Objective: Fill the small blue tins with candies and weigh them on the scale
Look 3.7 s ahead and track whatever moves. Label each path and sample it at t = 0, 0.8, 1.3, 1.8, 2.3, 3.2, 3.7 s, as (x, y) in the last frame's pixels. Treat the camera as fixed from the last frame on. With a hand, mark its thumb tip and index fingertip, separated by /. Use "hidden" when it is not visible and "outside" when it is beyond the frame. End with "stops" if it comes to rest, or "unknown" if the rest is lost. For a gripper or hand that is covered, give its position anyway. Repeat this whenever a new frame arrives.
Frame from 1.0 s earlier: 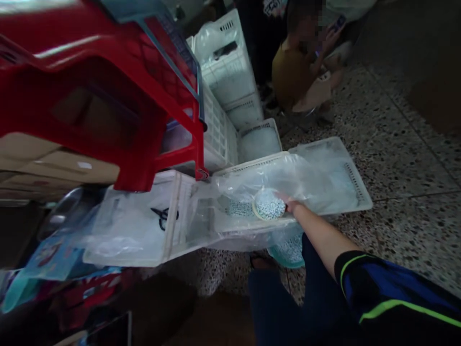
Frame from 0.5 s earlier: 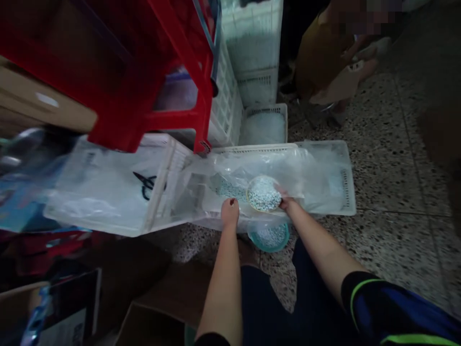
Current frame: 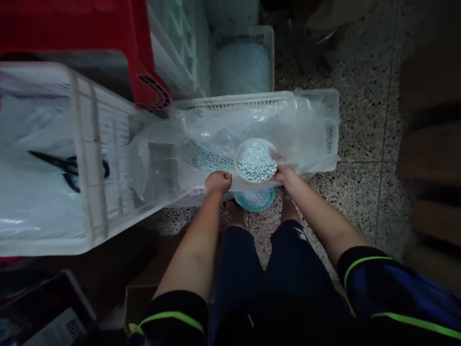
small yellow bowl: (256, 161) (273, 219) (263, 203) (263, 203) (261, 204) (271, 197) (275, 192)
left hand: (227, 174)/(226, 179) (231, 172)/(226, 175) stops
right hand: (266, 150)/(264, 152) (283, 215)/(282, 211) (265, 201)/(273, 198) (263, 201)/(272, 197) (259, 206)/(269, 198) (268, 206)/(276, 195) (270, 199)/(279, 187)

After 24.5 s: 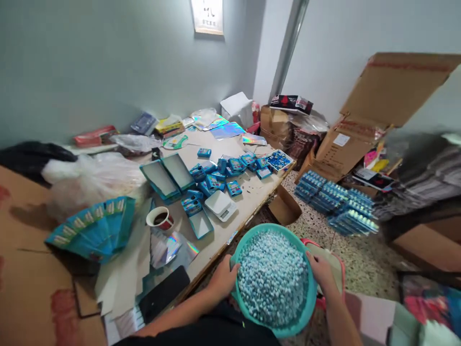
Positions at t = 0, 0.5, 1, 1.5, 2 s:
teal plastic basin of candies: (274, 279) (271, 207) (257, 186) (258, 182) (257, 182)
left hand: (236, 264)/(234, 264) (245, 201)/(243, 205) (234, 187)/(233, 191) (239, 189)/(235, 193) (237, 186)/(232, 189)
right hand: (304, 250)/(303, 262) (287, 186)/(287, 193) unknown

